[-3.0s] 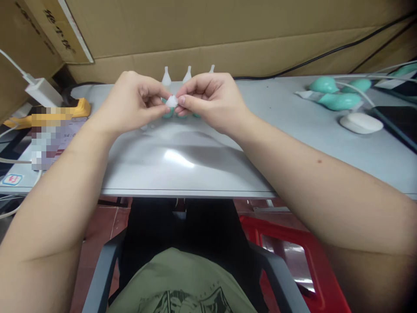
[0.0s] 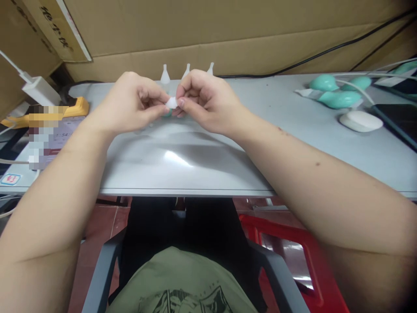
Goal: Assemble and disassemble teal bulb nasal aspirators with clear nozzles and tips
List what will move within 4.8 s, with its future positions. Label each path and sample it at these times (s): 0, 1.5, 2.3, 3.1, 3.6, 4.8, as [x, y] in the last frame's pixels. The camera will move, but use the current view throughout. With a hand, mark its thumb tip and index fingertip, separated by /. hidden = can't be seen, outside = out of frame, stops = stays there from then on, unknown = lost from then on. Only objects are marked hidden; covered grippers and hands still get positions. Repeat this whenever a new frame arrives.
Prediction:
white pointed aspirator tip: [172, 103] [139, 126] [145, 133] stops
clear aspirator nozzle connector: hidden [145, 121] [142, 121] [162, 97] [168, 102] [169, 104]
left hand: [168, 110]/[172, 113] [139, 122]/[138, 125] [138, 124]/[134, 120] [165, 106]/[163, 91] [172, 106]/[173, 92] [173, 105]/[180, 94]
right hand: [176, 100]/[182, 101] [162, 128]/[151, 121] [165, 130]/[158, 130] [165, 106]/[173, 99] [162, 104]/[174, 98] [165, 111]/[178, 101]

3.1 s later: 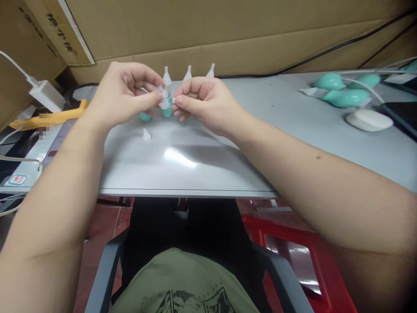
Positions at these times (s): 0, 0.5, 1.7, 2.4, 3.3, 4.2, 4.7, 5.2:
clear aspirator nozzle connector: [164, 98] [169, 103] [171, 105] [172, 104] [174, 100] [172, 101] [178, 92] [176, 99]
left hand: [167, 107]/[165, 92] [174, 107]/[174, 93] [174, 106]/[181, 95] [173, 103]/[186, 85] [177, 106]/[174, 111] [176, 107]/[170, 108] [174, 98]/[169, 74] [155, 106]/[144, 108]
right hand: [167, 108]/[175, 100] [164, 105]/[176, 99] [167, 113]/[179, 102] [167, 106]/[180, 94] [175, 107]/[170, 106] [171, 106]/[174, 106] [170, 102]/[185, 92] [168, 101]/[180, 97]

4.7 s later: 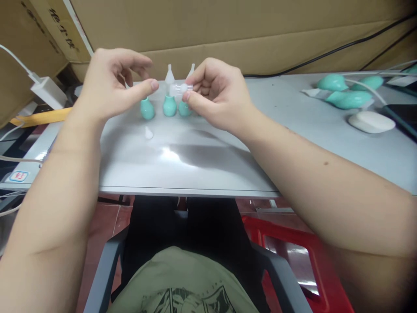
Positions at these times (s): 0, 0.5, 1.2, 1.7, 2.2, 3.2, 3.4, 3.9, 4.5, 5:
clear aspirator nozzle connector: [180, 90] [177, 98] [177, 111] [176, 100] [180, 96] [180, 96] [180, 98] [181, 98] [178, 104] [177, 104]
teal aspirator bulb: [147, 109] [147, 107] [149, 98] [158, 106] [160, 105] [162, 105] [163, 107] stops
left hand: [175, 97]/[171, 73] [156, 105]/[145, 107] [153, 99]/[154, 104] [168, 111]/[162, 115] [175, 110]/[155, 114] [174, 111]/[157, 113] [175, 113]/[161, 114] [175, 111]/[159, 111] [165, 115]/[154, 111] [168, 114]/[154, 110]
right hand: [171, 101]/[187, 91] [170, 100]/[181, 96] [172, 108]/[178, 111] [169, 102]/[180, 95] [173, 102]/[186, 93] [170, 103]/[186, 96] [171, 104]/[185, 96] [170, 108]/[188, 97] [174, 114]/[181, 106] [173, 112]/[181, 106]

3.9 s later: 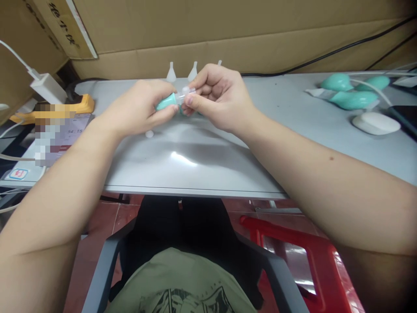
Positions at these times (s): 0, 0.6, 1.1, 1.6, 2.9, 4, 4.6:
white pointed aspirator tip: [149, 134] [149, 134] [149, 134] [149, 134] [186, 98] [185, 95] [185, 98]
clear aspirator nozzle connector: [184, 96] [181, 102] [180, 102] [161, 72] [168, 95] [172, 98] [174, 99]
teal aspirator bulb: [166, 103] [165, 106] [164, 106] [140, 82] [153, 101] [156, 103] [158, 103]
left hand: [178, 109]/[161, 109] [167, 113]/[156, 109] [170, 112]/[156, 108] [159, 87]/[145, 91] [171, 105]/[168, 103] [174, 107]/[174, 109] [176, 110]/[173, 112]
right hand: [173, 105]/[191, 94] [177, 111]/[184, 104] [176, 110]/[184, 104] [161, 110]/[171, 100] [153, 110]/[166, 89] [180, 105]/[182, 92] [186, 104]/[180, 98]

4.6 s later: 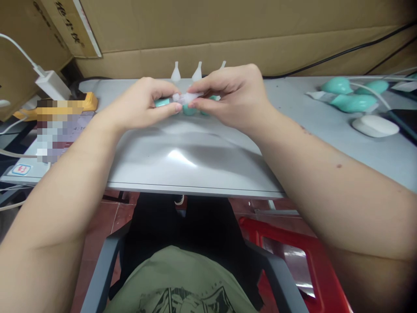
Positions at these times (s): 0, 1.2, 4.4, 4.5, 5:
white pointed aspirator tip: [191, 98] [186, 103] [162, 70] stops
clear aspirator nozzle connector: [178, 99] [176, 103] [158, 86] [158, 86] hidden
teal aspirator bulb: [206, 110] [206, 110] [208, 106] [211, 106] [195, 108]
white pointed aspirator tip: [223, 65] [223, 65] [220, 76] [226, 74] [222, 75]
left hand: [180, 110]/[177, 112] [177, 111]/[172, 115] [159, 76]/[140, 22] [179, 107]/[175, 48] [200, 111]/[196, 116]
right hand: [190, 104]/[185, 98] [191, 102]/[180, 107] [207, 102]/[212, 99] [210, 98]/[214, 97] [191, 103]/[200, 100]

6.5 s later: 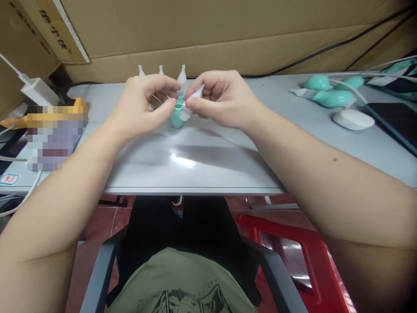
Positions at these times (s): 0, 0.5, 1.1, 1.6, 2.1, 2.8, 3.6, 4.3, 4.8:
white pointed aspirator tip: [195, 96] [191, 93] [178, 136] stops
clear aspirator nozzle connector: [186, 112] [178, 98] [167, 91] [179, 111] [182, 124] [182, 128] stops
teal aspirator bulb: [180, 100] [180, 100] [180, 100] [180, 100] [180, 100] [185, 90] [155, 102] [156, 112] [158, 116]
white pointed aspirator tip: [182, 76] [182, 76] [182, 76] [182, 76] [182, 76] [196, 65] [183, 66] [183, 74] [175, 88]
clear aspirator nozzle connector: [179, 89] [179, 89] [179, 89] [179, 89] [179, 89] [192, 78] [169, 84] [169, 92] [165, 104]
left hand: [173, 107]/[183, 96] [181, 106]/[180, 103] [169, 105]/[163, 96] [178, 117]/[176, 115] [165, 104]/[163, 109] [164, 98]/[166, 93] [173, 106]/[173, 110] [164, 113]/[161, 111] [165, 116]/[160, 112]
right hand: [174, 115]/[187, 102] [169, 107]/[184, 98] [180, 144]/[179, 142] [175, 117]/[178, 113] [180, 122]/[177, 121] [176, 90]/[198, 77] [158, 85]/[173, 79] [169, 97]/[172, 85] [161, 104]/[170, 93]

